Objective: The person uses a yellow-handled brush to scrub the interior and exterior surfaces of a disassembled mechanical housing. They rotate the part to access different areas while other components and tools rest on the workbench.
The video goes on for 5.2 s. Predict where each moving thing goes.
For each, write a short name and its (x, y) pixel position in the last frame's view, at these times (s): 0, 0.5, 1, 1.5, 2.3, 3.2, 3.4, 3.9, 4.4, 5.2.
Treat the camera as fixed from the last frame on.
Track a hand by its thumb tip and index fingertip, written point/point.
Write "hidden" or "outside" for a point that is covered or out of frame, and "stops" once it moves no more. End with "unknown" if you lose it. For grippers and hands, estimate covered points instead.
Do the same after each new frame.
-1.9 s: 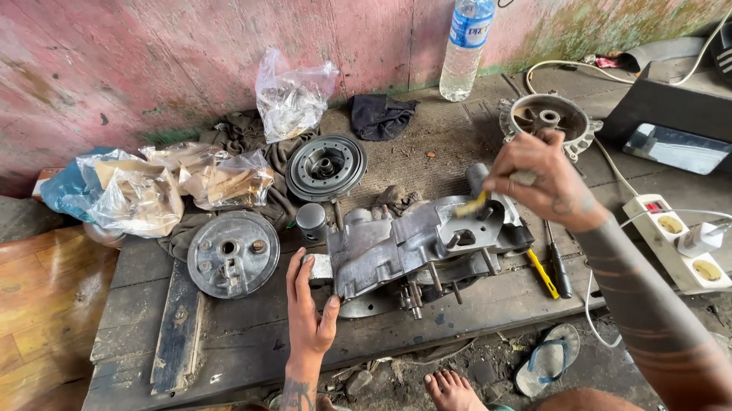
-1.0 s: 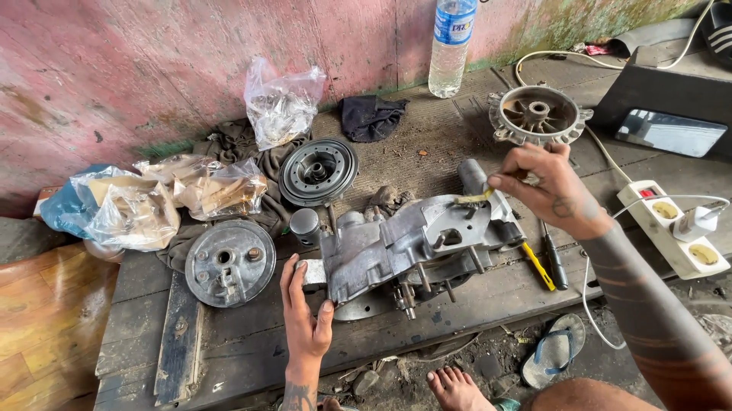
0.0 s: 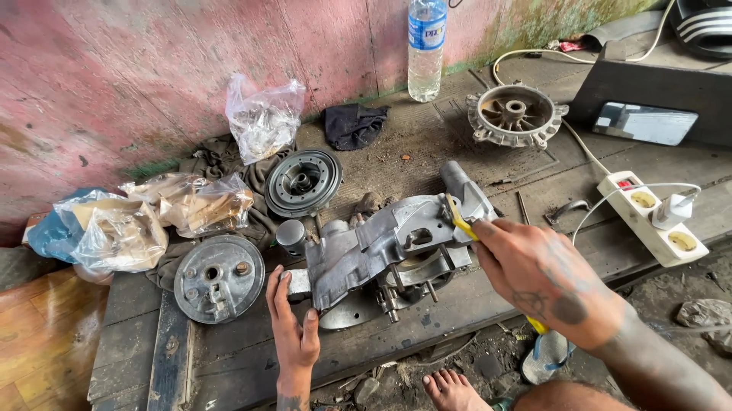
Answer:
yellow-handled brush: (492, 258) (495, 260) (493, 261) (488, 249) (487, 252) (502, 239) (542, 204) (532, 198) (516, 195) (522, 199)
left hand: (309, 311)/(290, 274) (310, 313)/(290, 275) (309, 312)/(289, 275) (312, 313)/(289, 277) (411, 402)/(410, 410) (335, 396)/(312, 347) (314, 326)/(293, 284) (391, 285)/(358, 238) stops
right hand: (477, 250)/(486, 249) (479, 249)/(491, 256) (477, 251)/(490, 257) (472, 245)/(486, 251) (469, 250)/(482, 244) (483, 238)/(467, 224) (533, 220)/(518, 198) (495, 213)/(491, 209) (483, 213)/(477, 204) (489, 214)/(482, 205)

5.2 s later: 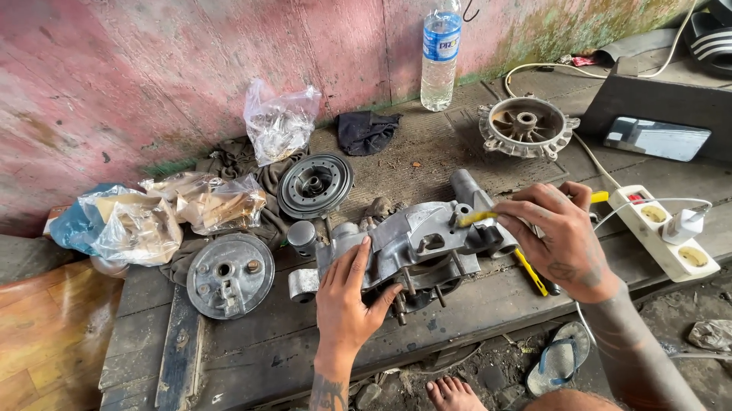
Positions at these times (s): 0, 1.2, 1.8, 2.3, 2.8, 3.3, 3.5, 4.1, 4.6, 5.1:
yellow-handled brush: (532, 208) (511, 203) (494, 216) (517, 228) (550, 223) (545, 228) (540, 216) (534, 217) (523, 205) (514, 205)
right hand: (498, 222)/(491, 212) (473, 221)/(468, 219) (460, 232)/(454, 225) (474, 233)/(472, 226) (505, 228)/(501, 217) (507, 230)/(505, 215) (510, 220)/(509, 203) (502, 229)/(502, 216) (484, 205)/(484, 199) (481, 210)/(475, 202)

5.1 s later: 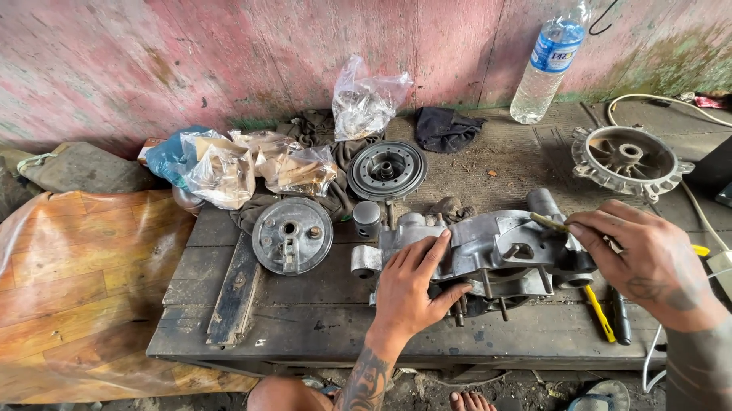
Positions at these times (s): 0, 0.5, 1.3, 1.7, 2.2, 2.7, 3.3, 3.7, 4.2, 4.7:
yellow-handled brush: (618, 235) (595, 199) (563, 199) (596, 201) (599, 213) (594, 209) (586, 217) (608, 218) (567, 213) (589, 200)
right hand: (576, 232)/(569, 223) (558, 218)/(547, 210) (517, 216)/(509, 209) (539, 217)/(535, 205) (543, 231)/(541, 217) (539, 232)/(536, 214) (538, 235)/(530, 224) (545, 227)/(546, 219) (530, 236)/(524, 233) (552, 221)/(542, 205)

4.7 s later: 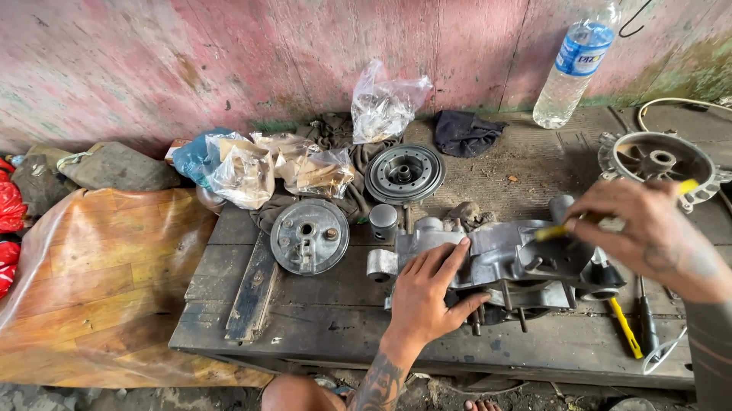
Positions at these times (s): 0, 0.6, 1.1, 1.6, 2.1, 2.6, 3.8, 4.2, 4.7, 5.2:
yellow-handled brush: (615, 210) (599, 211) (620, 204) (607, 223) (615, 216) (626, 212) (642, 223) (695, 213) (641, 204) (591, 203)
right hand: (575, 231)/(565, 214) (547, 241)/(545, 229) (563, 216)/(563, 213) (549, 241)/(548, 235) (559, 233)/(554, 231) (566, 222)/(565, 220) (578, 230)/(573, 228) (635, 215)/(634, 207) (585, 209)/(582, 208) (545, 215)/(541, 214)

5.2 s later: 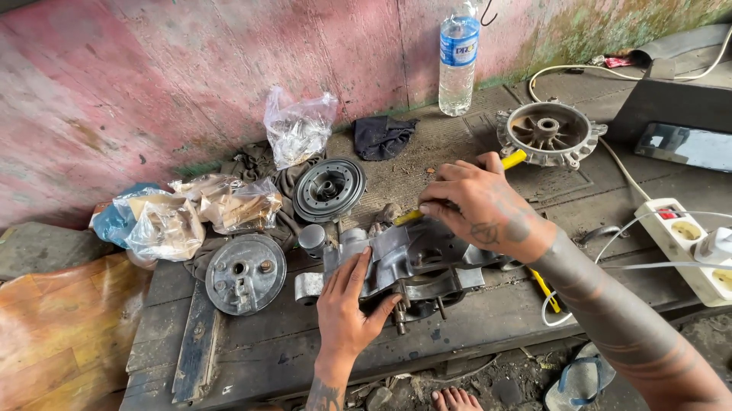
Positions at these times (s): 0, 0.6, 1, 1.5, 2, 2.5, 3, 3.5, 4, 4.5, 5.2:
yellow-handled brush: (460, 190) (437, 195) (429, 196) (399, 217) (416, 159) (408, 184) (418, 186) (429, 184) (438, 195) (439, 191) (410, 190)
silver engine housing: (404, 260) (397, 264) (395, 264) (388, 265) (390, 262) (401, 261) stops
left hand: (398, 294)/(367, 250) (399, 295)/(370, 250) (400, 296)/(371, 250) (383, 296)/(345, 239) (374, 302)/(345, 243) (365, 301)/(351, 263) (352, 305)/(350, 286) stops
right hand: (423, 210)/(424, 209) (405, 224)/(410, 223) (401, 231)/(400, 228) (372, 259)/(385, 257) (385, 197)/(395, 195) (381, 226)/(399, 227) (391, 221)/(408, 230) (394, 224)/(403, 224) (403, 232)/(404, 217) (397, 216)/(412, 220) (382, 238)/(393, 235)

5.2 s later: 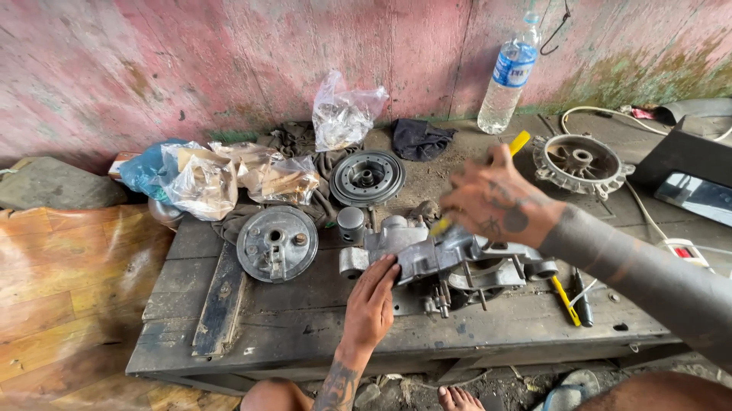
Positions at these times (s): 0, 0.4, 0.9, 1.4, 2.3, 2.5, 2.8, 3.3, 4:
yellow-handled brush: (479, 185) (498, 183) (520, 202) (514, 208) (521, 202) (514, 209) (520, 207) (531, 208) (519, 211)
silver engine housing: (451, 252) (450, 254) (450, 252) (449, 253) (448, 252) (448, 252) (449, 252) (449, 253) (435, 256)
left hand: (392, 286)/(398, 267) (388, 295)/(389, 281) (378, 292)/(357, 247) (384, 293)/(365, 249) (385, 292)/(364, 251) (384, 294)/(363, 250) (373, 289)/(351, 245) (373, 287)/(350, 245) (391, 295)/(384, 275)
right hand: (444, 225)/(452, 225) (461, 215)/(467, 215) (473, 225)/(482, 231) (467, 228)/(475, 231) (474, 213)/(473, 215) (473, 221)/(475, 225) (472, 213)/(483, 229) (475, 219)/(486, 232) (477, 226)/(480, 220)

